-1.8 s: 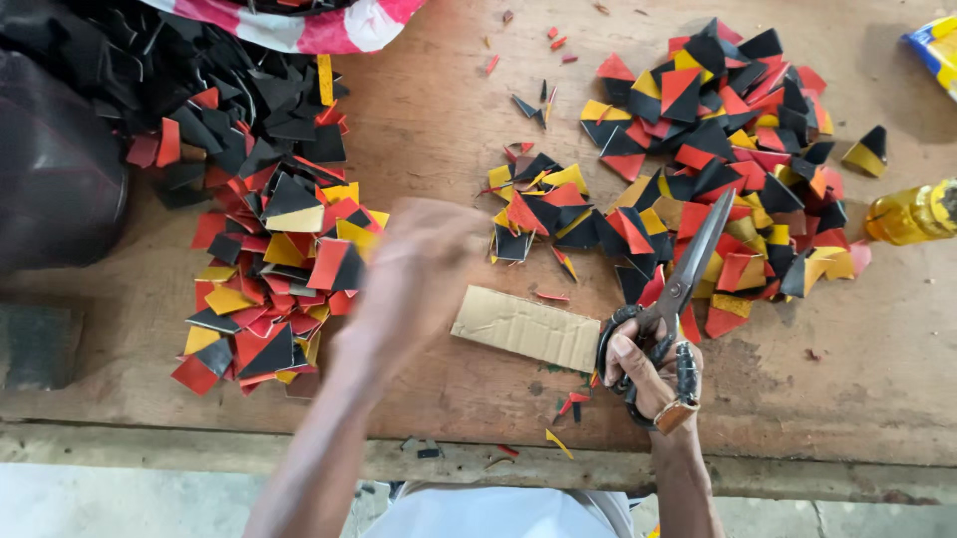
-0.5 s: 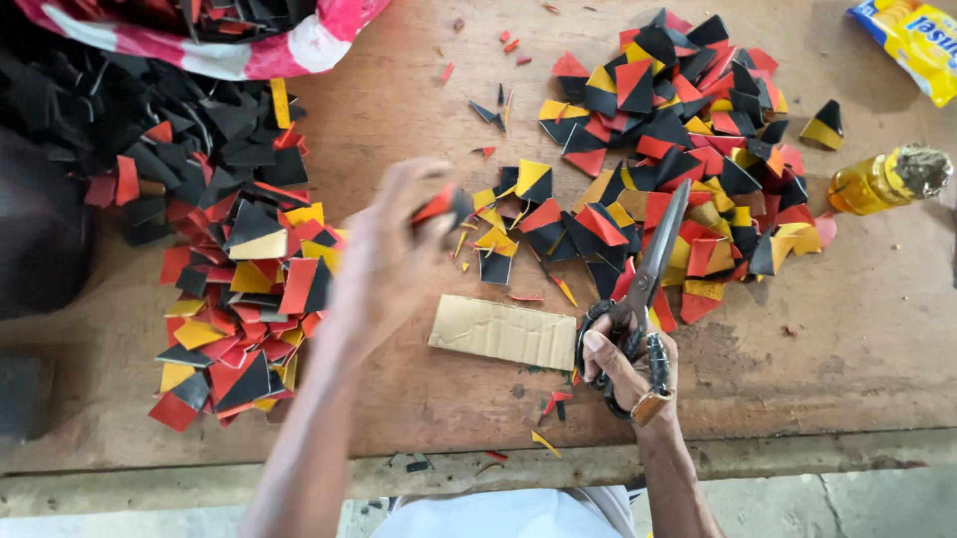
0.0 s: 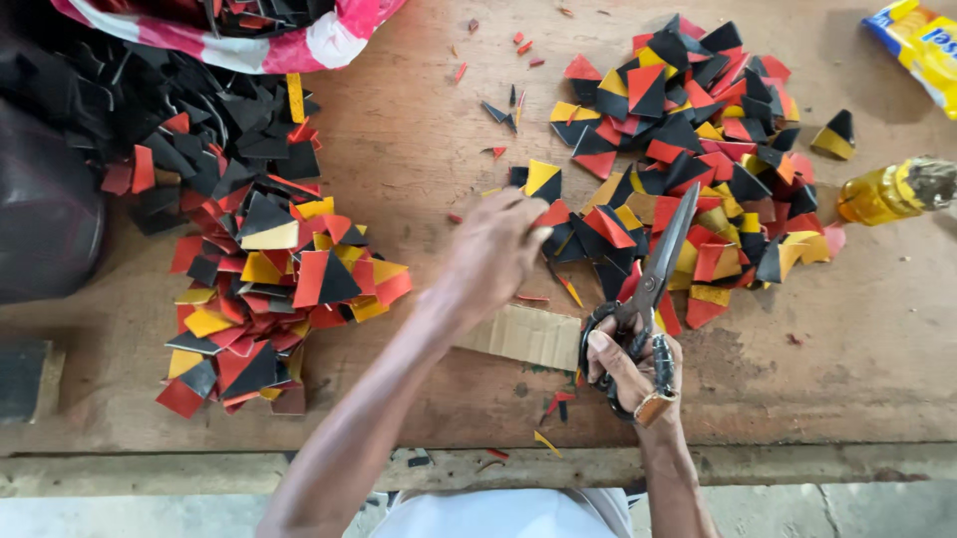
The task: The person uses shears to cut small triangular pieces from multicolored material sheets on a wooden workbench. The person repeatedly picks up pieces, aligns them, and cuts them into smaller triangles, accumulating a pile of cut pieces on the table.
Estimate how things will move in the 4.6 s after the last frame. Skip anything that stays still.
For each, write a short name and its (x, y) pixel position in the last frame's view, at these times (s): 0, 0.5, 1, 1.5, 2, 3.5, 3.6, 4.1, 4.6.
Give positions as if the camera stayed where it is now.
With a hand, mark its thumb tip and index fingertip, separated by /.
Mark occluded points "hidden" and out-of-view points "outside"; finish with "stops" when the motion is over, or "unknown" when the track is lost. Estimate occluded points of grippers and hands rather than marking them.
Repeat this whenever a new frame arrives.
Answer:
large metal shears: (644, 299) (653, 284) (636, 220) (623, 231) (622, 270) (565, 307) (566, 300) (553, 305) (544, 303)
red and black piece: hidden (525, 239) (542, 244) (516, 229) (522, 292) (262, 263) (257, 264) (232, 266) (232, 266)
black and yellow piece: hidden hidden hidden hidden hidden (449, 289) (449, 289) (448, 275) (434, 251)
left hand: (538, 236)/(540, 219) (513, 249)/(503, 237) (529, 263)/(531, 226) (491, 249)/(482, 234) (496, 330)/(496, 286) (199, 299)/(161, 270) (268, 291)/(255, 261) (442, 292)/(441, 267) (445, 242)/(438, 232)
right hand: (595, 336)/(600, 333) (575, 318)/(592, 303) (562, 256)/(587, 246) (568, 274)/(594, 264) (548, 329)/(571, 306) (523, 345)/(530, 333) (522, 337)/(530, 324) (508, 341)/(519, 330) (501, 342)/(510, 335)

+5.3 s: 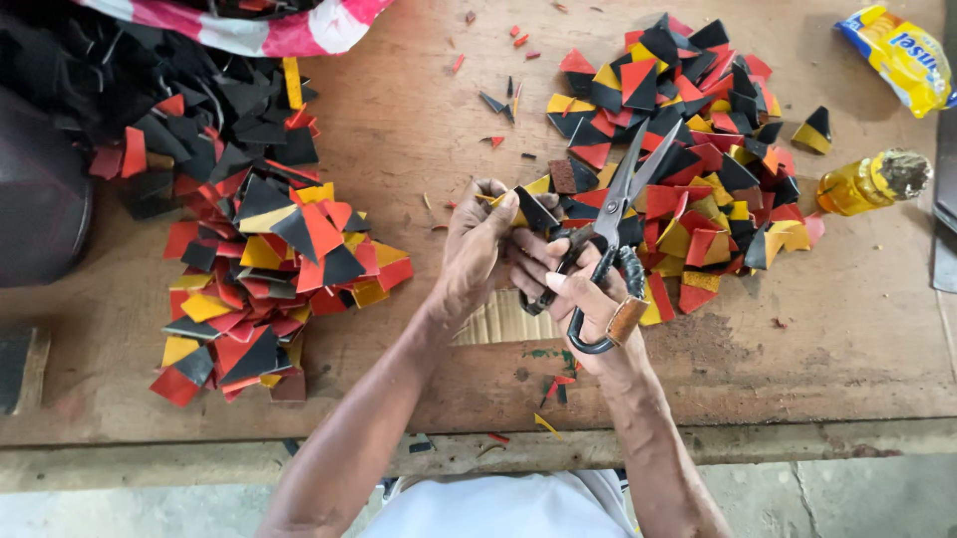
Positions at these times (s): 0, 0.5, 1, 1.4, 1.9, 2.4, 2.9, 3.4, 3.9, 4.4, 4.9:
large metal shears: (606, 232) (613, 229) (613, 206) (641, 218) (621, 231) (589, 257) (602, 246) (592, 240) (555, 249) (635, 246) (598, 250)
black and yellow piece: (520, 209) (516, 211) (499, 198) (547, 249) (532, 274) (509, 319) (532, 302) (502, 296) (453, 241) (290, 186) (352, 203)
left hand: (516, 191)/(518, 190) (502, 197)/(492, 190) (477, 197)/(475, 178) (467, 223)/(472, 158) (513, 273)/(519, 255) (484, 318)/(486, 309) (486, 331)/(482, 313) (489, 331)/(482, 295) (456, 273)/(459, 262) (274, 215)/(264, 175) (500, 234)/(491, 203)
right hand: (559, 278)/(559, 253) (532, 262)/(567, 247) (585, 230)/(603, 226) (582, 255)/(606, 250) (556, 288)/(586, 262) (551, 315)/(567, 298) (559, 310)/(581, 289) (535, 307)/(560, 279) (494, 332)/(519, 294) (579, 301)/(606, 280) (577, 294)/(589, 284)

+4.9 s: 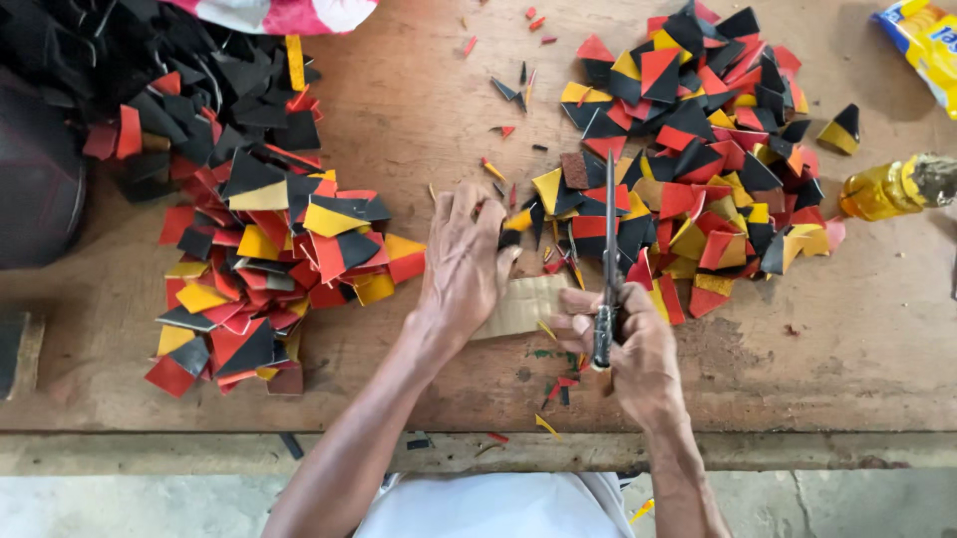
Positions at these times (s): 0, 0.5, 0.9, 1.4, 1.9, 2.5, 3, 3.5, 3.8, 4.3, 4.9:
large metal shears: (610, 269) (621, 254) (633, 252) (618, 260) (619, 258) (612, 290) (576, 326) (575, 313) (576, 312) (576, 312) (586, 314)
black and yellow piece: (514, 229) (526, 285) (527, 305) (529, 330) (533, 326) (525, 283) (535, 218) (546, 206) (549, 205) (552, 214) (569, 231)
left hand: (508, 250)/(500, 219) (534, 299)/(535, 273) (513, 328)/(513, 289) (499, 350)/(512, 327) (492, 343)/(509, 326) (511, 281)/(496, 278) (551, 269)/(539, 205) (556, 255)/(546, 200) (559, 252)/(548, 196) (563, 258)/(553, 203) (582, 285)/(578, 231)
right hand: (586, 314)/(599, 305) (561, 322)/(592, 299) (568, 316)/(592, 293) (566, 323)/(592, 305) (569, 317)/(593, 298) (562, 343)/(575, 337) (549, 376)/(561, 367) (544, 365)/(559, 361) (549, 352)/(560, 359) (547, 346)/(559, 356) (559, 344)/(565, 359)

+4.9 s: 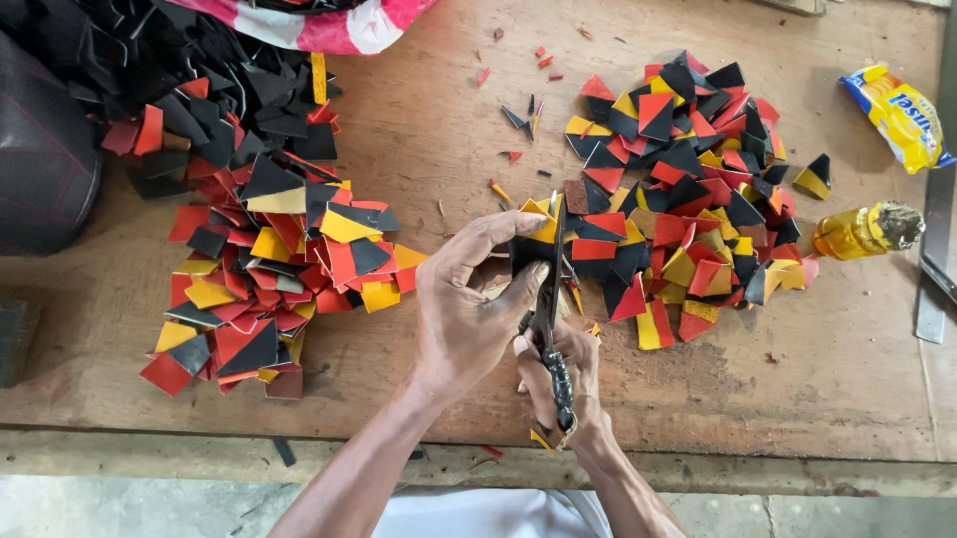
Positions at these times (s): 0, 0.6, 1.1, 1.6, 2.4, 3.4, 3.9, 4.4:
large metal shears: (546, 311) (637, 309) (629, 317) (660, 339) (694, 341) (720, 316) (728, 312) (728, 328)
cardboard strip: (506, 306) (506, 306) (506, 306) (506, 306) (518, 320) (614, 369) stops
heap of red, black and yellow pieces: (677, 194) (677, 194) (677, 194) (677, 194) (677, 194) (677, 194) (708, 190) (713, 221)
black and yellow piece: (537, 239) (325, 216) (269, 241) stops
left hand: (537, 272)/(534, 220) (338, 228)/(345, 191) (509, 322)/(515, 265) (567, 329)/(577, 308) (543, 379)/(562, 323) (610, 56)/(587, 1) (714, 129)/(703, 85) (634, 135)/(618, 69)
right hand: (519, 339)/(525, 354) (598, 333)/(596, 335) (607, 351)/(608, 363) (649, 398)/(632, 398) (663, 374)/(658, 373) (688, 351)/(678, 353) (691, 348)/(684, 352) (692, 359)/(683, 365)

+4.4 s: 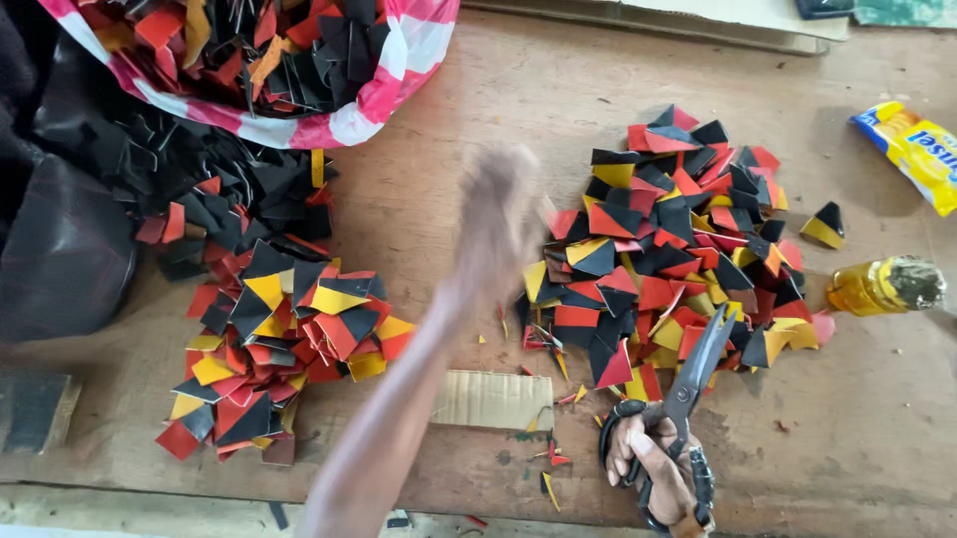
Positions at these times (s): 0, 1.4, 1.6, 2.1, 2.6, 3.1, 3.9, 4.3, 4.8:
large metal shears: (680, 400) (745, 476) (744, 473) (741, 474) (724, 473) (744, 471) (745, 462) (742, 457) (683, 463)
red and black piece: hidden hidden hidden (576, 367) (547, 369) (552, 350) (410, 333) stops
black and yellow piece: hidden hidden hidden hidden hidden (553, 306) (573, 291) (544, 304) (519, 327)
left hand: (548, 208)/(525, 148) (639, 469)/(608, 380) (656, 375)/(649, 335) (554, 382)/(584, 377) (542, 387)/(536, 356) (515, 324)/(549, 330) (556, 308)/(564, 264) (526, 314)/(527, 275) (506, 331)/(515, 308)
right hand: (639, 435)/(634, 439) (692, 478)/(690, 483) (688, 483)/(689, 487) (688, 485)/(692, 484) (668, 480)/(670, 486) (683, 478)/(686, 485) (687, 475)/(689, 482) (684, 472)/(685, 481) (636, 478)/(638, 476)

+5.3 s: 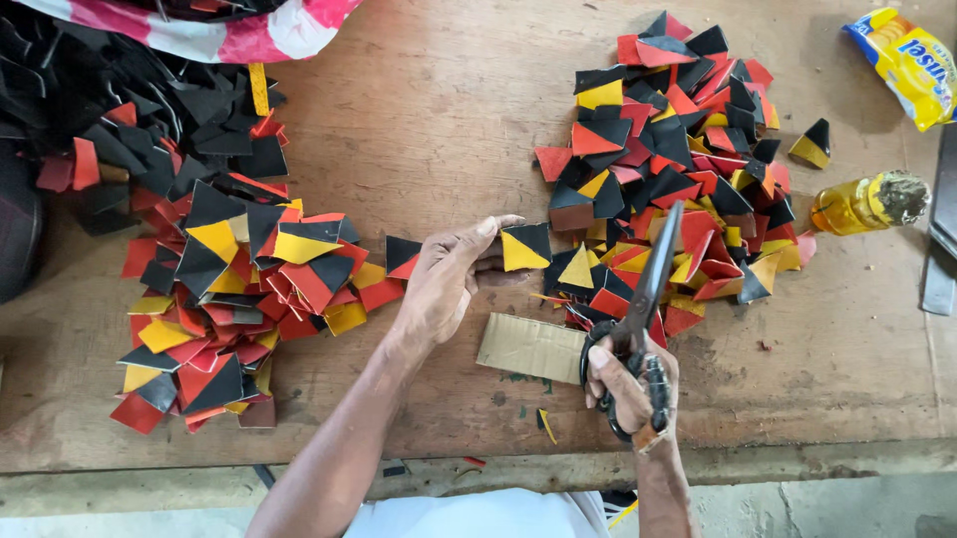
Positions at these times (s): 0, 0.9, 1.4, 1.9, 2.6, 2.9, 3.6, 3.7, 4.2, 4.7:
large metal shears: (636, 329) (654, 333) (662, 331) (677, 325) (674, 324) (670, 325) (614, 361) (609, 362) (575, 353) (570, 346)
black and yellow piece: (525, 247) (492, 263) (423, 248) stops
black and yellow piece: (570, 269) (570, 269) (572, 270) (543, 279) (535, 255) (525, 252) (530, 220) (539, 229) (554, 240) (552, 239)
left hand: (485, 222)/(522, 222) (487, 247)/(491, 226) (559, 286)/(562, 259) (533, 296)/(534, 285) (524, 260)/(515, 208) (516, 248)/(501, 207) (516, 246)/(511, 195) (527, 263)/(510, 211) (561, 288)/(559, 245) (560, 279)/(561, 237)
right hand: (598, 351)/(600, 355) (614, 366)/(616, 370) (627, 357)/(629, 359) (630, 352)/(633, 365) (626, 360)/(630, 360) (619, 361)/(623, 363) (588, 406)/(585, 397) (580, 412)/(578, 396) (540, 395)/(554, 387) (533, 376)/(547, 383)

